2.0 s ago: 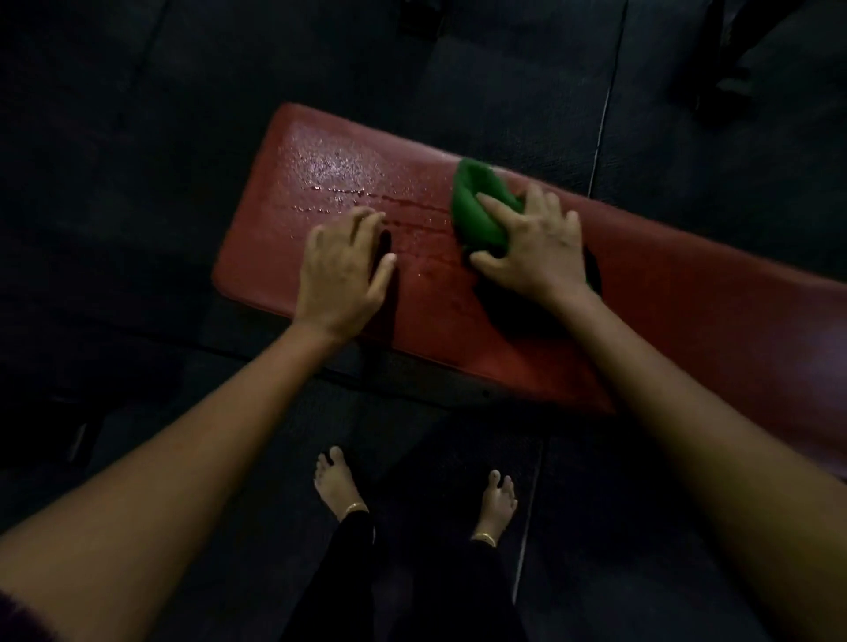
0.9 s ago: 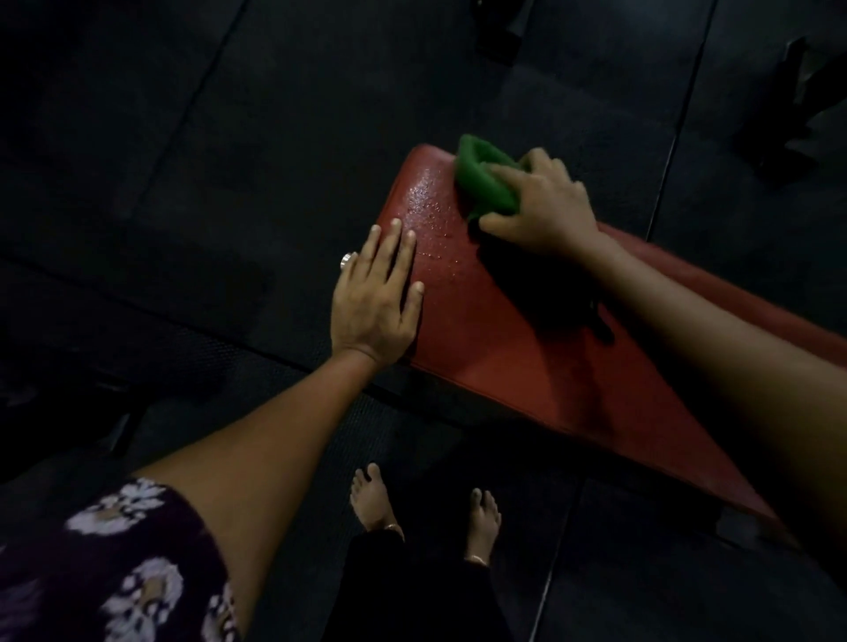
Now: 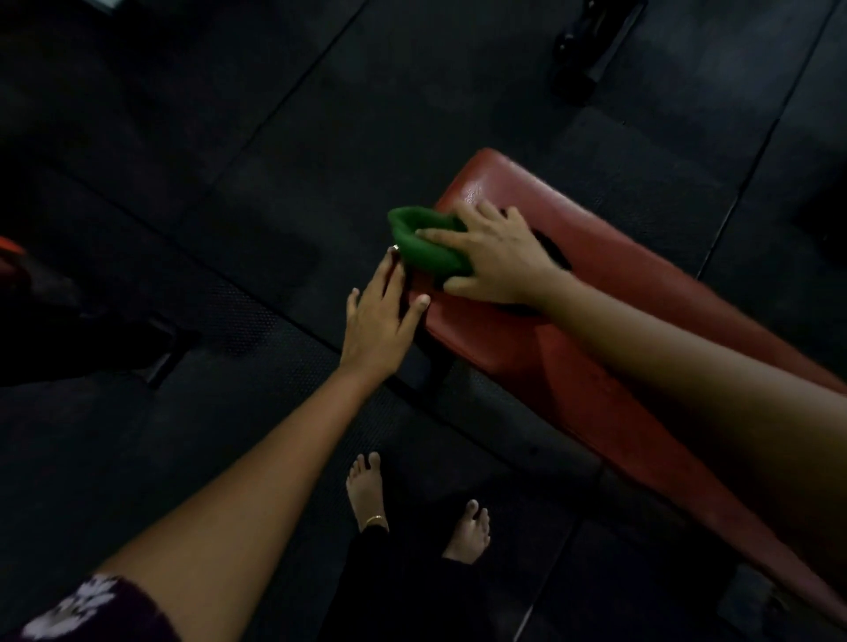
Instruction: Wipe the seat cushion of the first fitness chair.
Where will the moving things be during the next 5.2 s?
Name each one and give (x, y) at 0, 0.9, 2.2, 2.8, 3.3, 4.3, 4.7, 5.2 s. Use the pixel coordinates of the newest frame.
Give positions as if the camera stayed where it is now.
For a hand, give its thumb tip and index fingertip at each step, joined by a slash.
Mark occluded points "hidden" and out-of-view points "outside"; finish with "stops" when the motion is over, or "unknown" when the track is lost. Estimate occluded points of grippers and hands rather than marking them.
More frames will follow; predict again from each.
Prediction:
green and black cleaning cloth: (443, 255) (522, 227) (587, 325) (658, 300) (701, 333) (749, 431) (756, 391) (817, 461)
left hand: (426, 291)/(404, 249) (416, 245)/(395, 241) (489, 272)/(465, 229) (486, 253)/(467, 214) (482, 246)/(468, 208) (677, 391)/(660, 327) (686, 397)/(661, 331) (683, 395)/(661, 329)
right hand: (443, 269)/(426, 212) (495, 258)/(517, 205) (561, 332)/(601, 288) (625, 298)/(679, 282) (664, 336)/(724, 309) (741, 429)/(790, 397) (742, 395)/(785, 361) (791, 455)/(843, 425)

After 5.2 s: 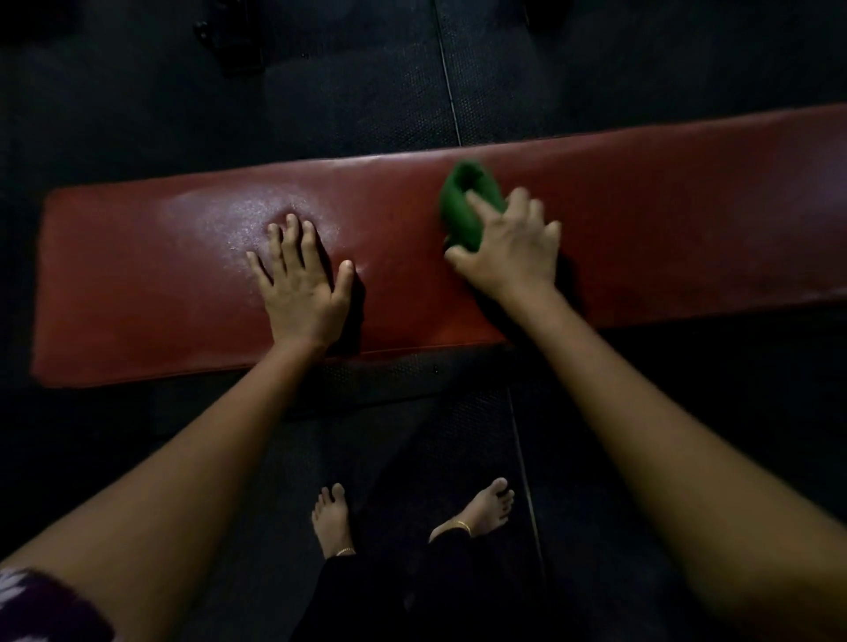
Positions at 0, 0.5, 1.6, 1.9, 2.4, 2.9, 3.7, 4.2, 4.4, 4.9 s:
green and black cleaning cloth: (475, 228) (560, 277) (684, 177) (677, 183) (746, 246) (781, 177) outside outside outside outside
left hand: (345, 261)/(301, 221) (506, 220)/(484, 175) (529, 226)/(501, 186) (526, 231)/(494, 193) (683, 225)/(660, 169) (706, 228)/(664, 188) (792, 226)/(774, 172) (816, 242)/(784, 192) (816, 243)/(782, 194) (830, 238)/(794, 188)
right hand: (448, 240)/(473, 184) (547, 294)/(571, 230) (657, 189)/(688, 143) (642, 210)/(672, 162) (721, 265)/(737, 202) (778, 179)/(803, 126) outside outside outside outside

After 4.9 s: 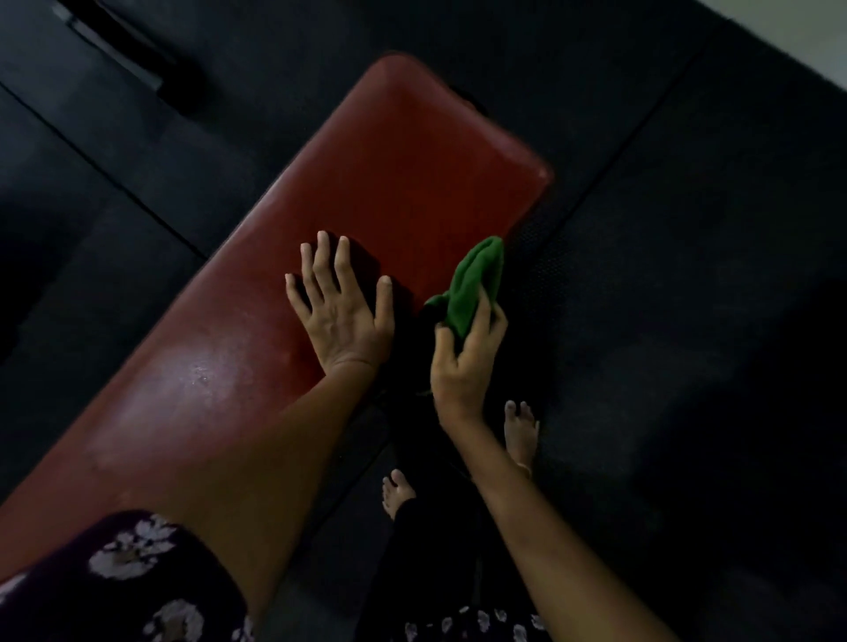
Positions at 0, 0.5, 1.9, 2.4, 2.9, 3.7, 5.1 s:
green and black cleaning cloth: (464, 298) (430, 343) (357, 416) (307, 482) (271, 519) (193, 589) outside
left hand: (383, 274)/(338, 238) (302, 423)/(291, 370) (294, 417)/(291, 369) (169, 545)/(185, 492) (163, 542)/(183, 490) outside/(61, 611) outside/(53, 618)
right hand: (449, 309)/(476, 272) (415, 358)/(449, 321) (330, 423)/(370, 394) (292, 482)/(330, 451) (255, 527)/(294, 499) (168, 600)/(214, 569) outside

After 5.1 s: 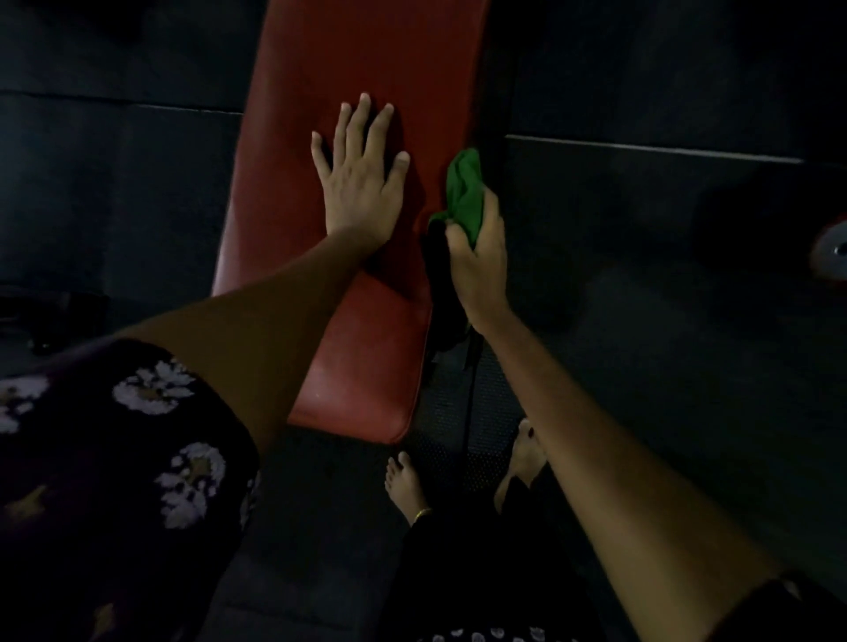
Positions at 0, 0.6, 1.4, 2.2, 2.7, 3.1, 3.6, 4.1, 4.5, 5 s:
green and black cleaning cloth: (462, 218) (442, 336) (403, 516) (333, 408) (308, 394) (313, 415) (226, 335) (229, 310) (243, 223) (248, 141)
left hand: (400, 148)/(385, 103) (366, 328)/(354, 281) (336, 334)/(332, 289) (222, 362)/(214, 336) (206, 372)/(210, 341) (182, 387)/(201, 360) (214, 386)/(217, 368) (199, 385)/(203, 368) (236, 299)/(203, 286) (240, 290)/(225, 294)
right hand: (451, 223)/(471, 184) (432, 338)/(445, 302) (381, 527)/(390, 499) (291, 439)/(284, 427) (291, 445)/(267, 428) (311, 448)/(269, 418) (200, 349)/(185, 310) (228, 320)/(189, 295) (239, 234)/(199, 210) (249, 172)/(216, 141)

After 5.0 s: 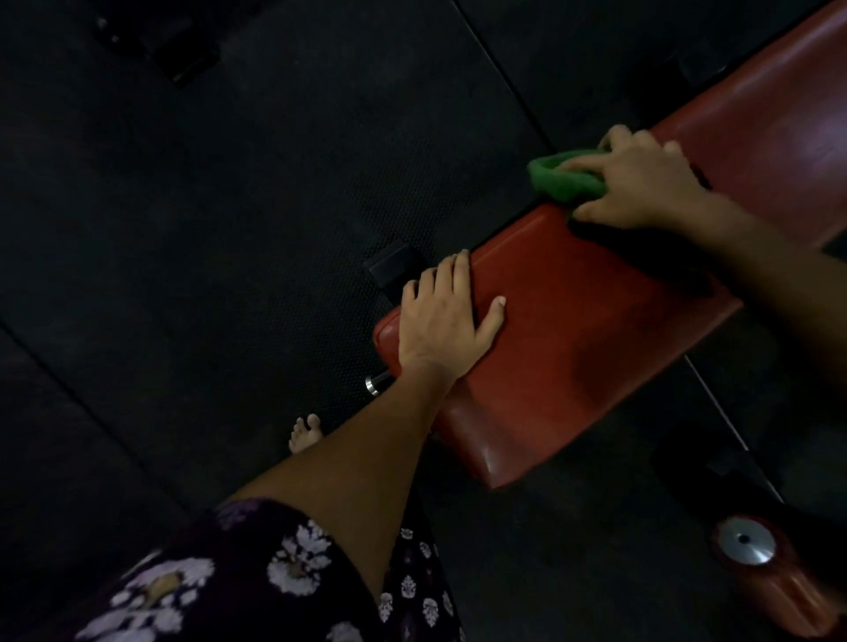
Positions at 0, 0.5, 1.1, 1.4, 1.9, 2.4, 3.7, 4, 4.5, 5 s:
green and black cleaning cloth: (593, 188) (647, 153) (649, 158) (701, 129) (698, 128) (692, 139) (808, 69) outside outside outside
left hand: (498, 295)/(454, 264) (550, 249)/(502, 199) (596, 226)/(537, 195) (605, 235)/(548, 195) (591, 242)/(547, 192) (580, 251)/(536, 206) (727, 138)/(682, 90) (810, 107)/(756, 53) (800, 107)/(770, 44) (812, 98)/(753, 61)
right hand: (570, 208)/(563, 154) (623, 171)/(609, 123) (651, 161)/(638, 105) (678, 148)/(682, 93) (680, 145)/(681, 99) (673, 153)/(668, 108) (767, 79)/(771, 30) (829, 47)/outside outside outside

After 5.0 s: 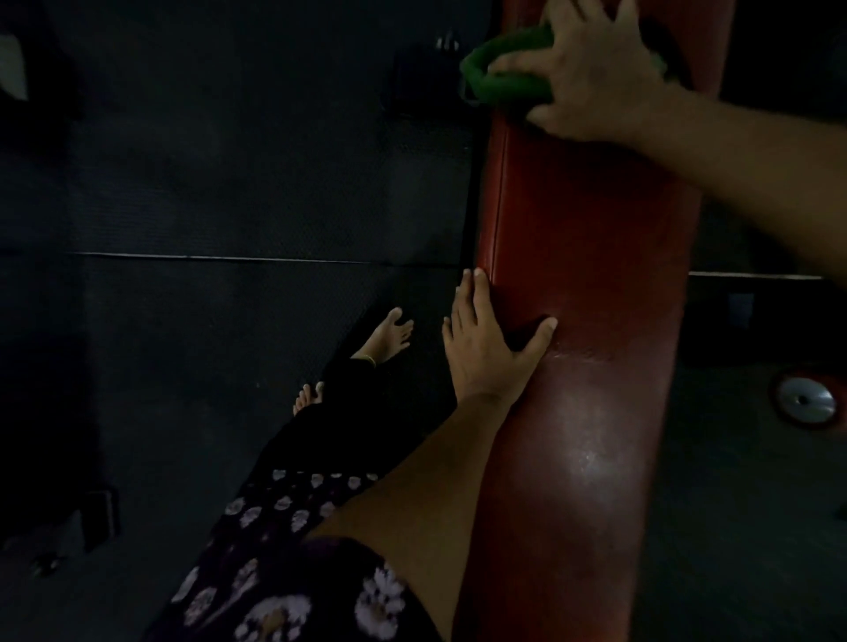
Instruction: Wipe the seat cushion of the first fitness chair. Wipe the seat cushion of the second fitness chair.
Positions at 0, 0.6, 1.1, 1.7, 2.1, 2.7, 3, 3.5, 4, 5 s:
green and black cleaning cloth: (545, 77) (549, 26) outside outside outside outside outside outside outside hidden
left hand: (557, 317)/(477, 269) (558, 94)/(486, 66) (559, 88)/(491, 49) outside outside outside outside outside outside unknown
right hand: (533, 104)/(508, 44) (539, 46)/outside outside outside outside outside outside outside outside unknown

